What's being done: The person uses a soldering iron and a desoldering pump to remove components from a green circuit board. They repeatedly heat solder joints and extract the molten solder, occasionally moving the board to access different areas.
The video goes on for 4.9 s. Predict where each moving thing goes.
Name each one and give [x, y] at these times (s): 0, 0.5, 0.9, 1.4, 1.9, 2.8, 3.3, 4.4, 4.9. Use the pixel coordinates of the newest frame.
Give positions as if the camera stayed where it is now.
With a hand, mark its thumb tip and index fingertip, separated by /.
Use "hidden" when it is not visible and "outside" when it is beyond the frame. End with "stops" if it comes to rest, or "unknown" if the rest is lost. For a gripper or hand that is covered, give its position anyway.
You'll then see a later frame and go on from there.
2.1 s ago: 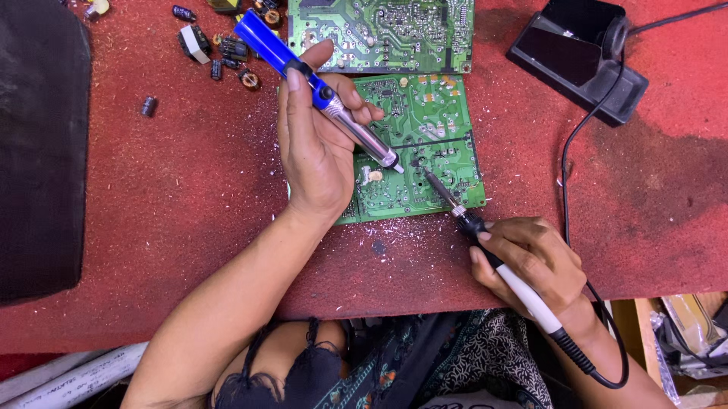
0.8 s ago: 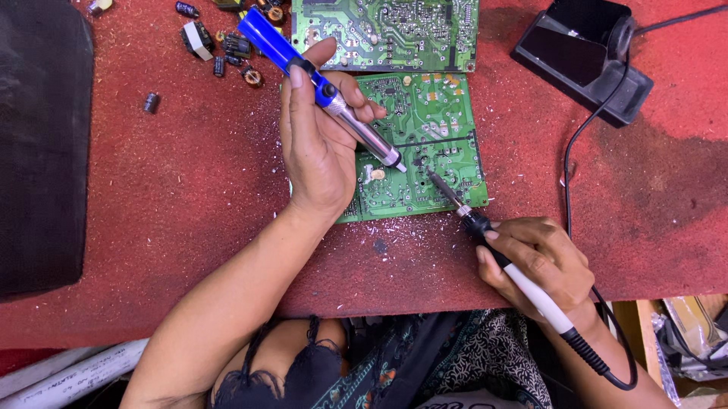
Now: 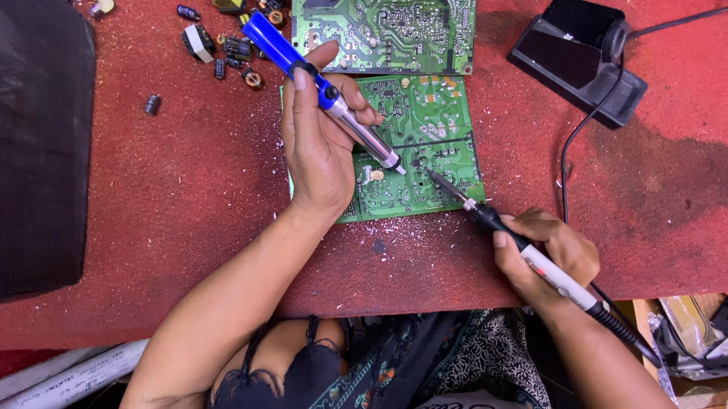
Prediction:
white and black soldering iron: [526, 249] [532, 241] [541, 230] [544, 227] [551, 206] stops
right hand: [497, 233]/[510, 224] [502, 225]/[511, 215] [512, 215]/[516, 204] [516, 212]/[517, 204] [528, 193]/[521, 191] [529, 192]/[523, 191] [530, 193]/[522, 190] stops

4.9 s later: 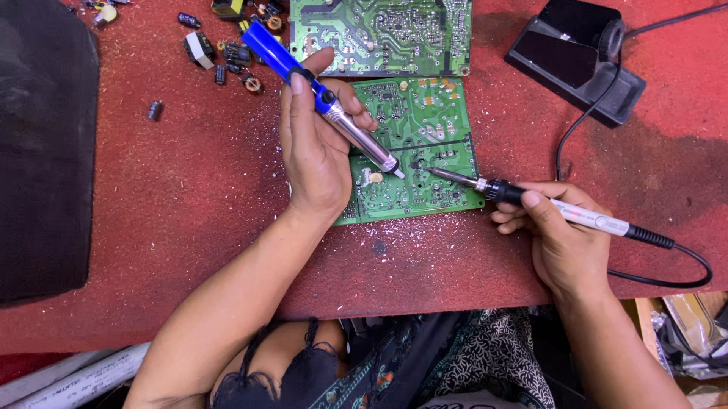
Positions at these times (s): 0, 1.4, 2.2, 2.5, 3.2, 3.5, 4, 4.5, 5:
right hand: [526, 193]/[517, 189] [524, 204]/[522, 189] [515, 209]/[518, 191] [517, 207]/[520, 190] [522, 207]/[522, 190] [524, 204]/[522, 186] [522, 201]/[520, 187] [521, 199]/[514, 186] [527, 197]/[518, 185]

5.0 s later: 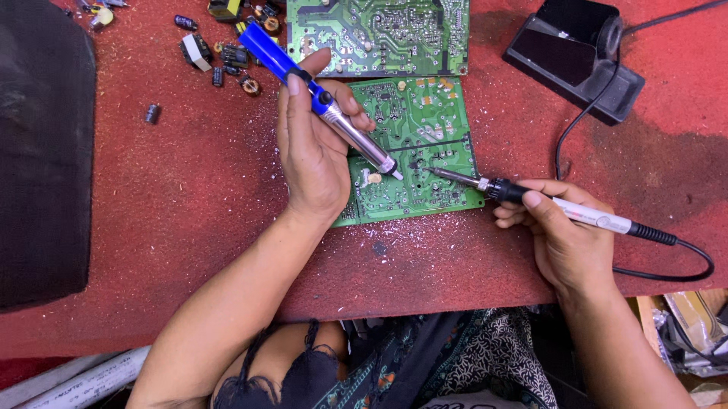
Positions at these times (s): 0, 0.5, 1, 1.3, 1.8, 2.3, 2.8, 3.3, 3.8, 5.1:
blue and silver desoldering pump: [322, 103] [322, 102] [322, 102] [323, 101] [322, 101] [322, 102] [314, 99] [332, 90] [334, 94] [333, 97]
white and black soldering iron: [552, 206] [548, 204] [545, 206] [546, 206] [553, 205] [550, 209] [552, 208] [548, 206] [547, 205] [606, 131]
left hand: [295, 84]/[327, 56] [294, 82]/[326, 55] [295, 83]/[327, 55] [294, 83]/[326, 54] [294, 82]/[327, 56] [294, 83]/[327, 57] [285, 82]/[312, 52] [323, 82]/[330, 44] [322, 90]/[336, 43] [321, 95]/[340, 48]
right hand: [527, 195]/[517, 184] [523, 197]/[516, 184] [521, 199]/[513, 185] [522, 198]/[514, 185] [529, 195]/[521, 184] [523, 204]/[520, 189] [526, 201]/[524, 185] [523, 199]/[519, 185] [521, 197]/[515, 185] [600, 101]/[581, 126]

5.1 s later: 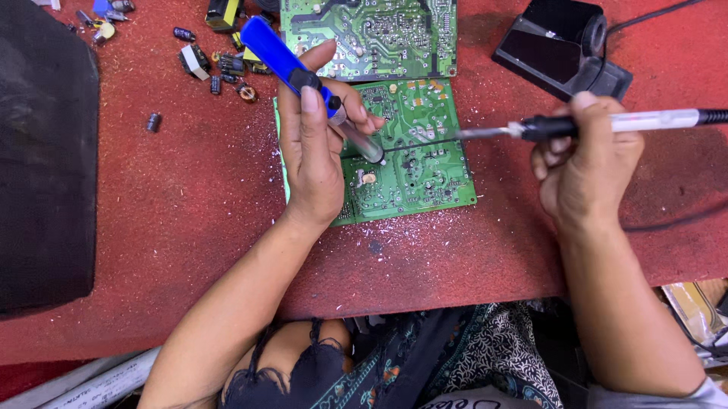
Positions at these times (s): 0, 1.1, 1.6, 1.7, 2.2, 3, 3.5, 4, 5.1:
blue and silver desoldering pump: [323, 99] [320, 94] [323, 94] [324, 93] [322, 94] [322, 96] [308, 93] [221, 77] [229, 81]
white and black soldering iron: [591, 124] [550, 144] [532, 115] [526, 107] [510, 85] [460, 49] [414, 51] [363, 79] [450, 278]
left hand: [310, 97]/[329, 52] [306, 89]/[323, 49] [316, 90]/[325, 54] [316, 89]/[326, 54] [317, 91]/[325, 56] [319, 92]/[324, 58] [303, 86]/[312, 59] [197, 68]/[202, 36] [202, 68]/[208, 37]
right hand: [584, 95]/[568, 120] [526, 120]/[528, 146] [503, 95]/[515, 125] [498, 89]/[513, 116] [482, 71]/[495, 99] [435, 38]/[476, 69] [395, 41]/[436, 64] [349, 77]/[375, 74] [418, 243]/[434, 242]

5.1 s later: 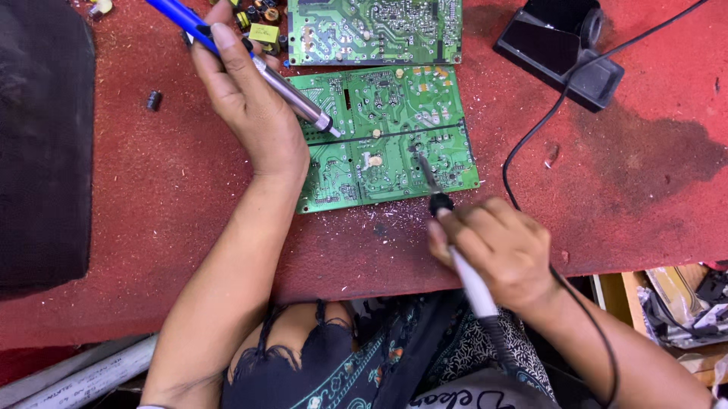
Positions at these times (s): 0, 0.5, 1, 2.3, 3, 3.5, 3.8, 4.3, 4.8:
blue and silver desoldering pump: [243, 55] [250, 59] [262, 58] [354, 73] [351, 73] [353, 71] stops
white and black soldering iron: [460, 256] [536, 196] [550, 166] [548, 186] [546, 191] [548, 185] [547, 182] [548, 159] [543, 164]
left hand: [219, 39]/[224, 9] [227, 39]/[234, 12] [235, 40]/[245, 14] [368, 65]/[354, 45] [366, 65]/[349, 47] [372, 67]/[355, 51] [375, 68]/[357, 53] stops
right hand: [428, 222]/[444, 221] [512, 177]/[512, 183] [535, 147]/[536, 159] [520, 165]/[519, 172] [520, 165]/[525, 181] [521, 160]/[526, 176] [518, 154]/[524, 176] [512, 133]/[527, 158] [510, 138]/[524, 160]

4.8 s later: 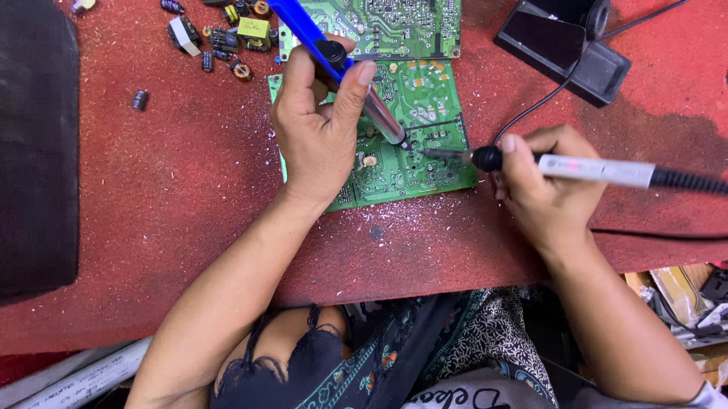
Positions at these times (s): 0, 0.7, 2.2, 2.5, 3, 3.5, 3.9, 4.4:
blue and silver desoldering pump: [345, 69] [346, 71] [335, 70] [330, 74] [322, 20] [285, 21] [269, 24] [294, 25]
white and black soldering iron: [541, 165] [496, 231] [551, 157] [549, 158] [544, 140] [547, 132] [549, 132] [550, 141]
left hand: [365, 65]/[347, 55] [367, 70]/[351, 57] [353, 65]/[343, 50] [341, 62]/[338, 43] outside outside outside [287, 2]/outside
right hand: [506, 137]/[521, 160] [463, 199]/[476, 205] [521, 134]/[532, 156] [521, 136]/[528, 153] [518, 120]/[516, 139] [520, 114]/[519, 134] [522, 113]/[516, 133] [520, 123]/[524, 135]

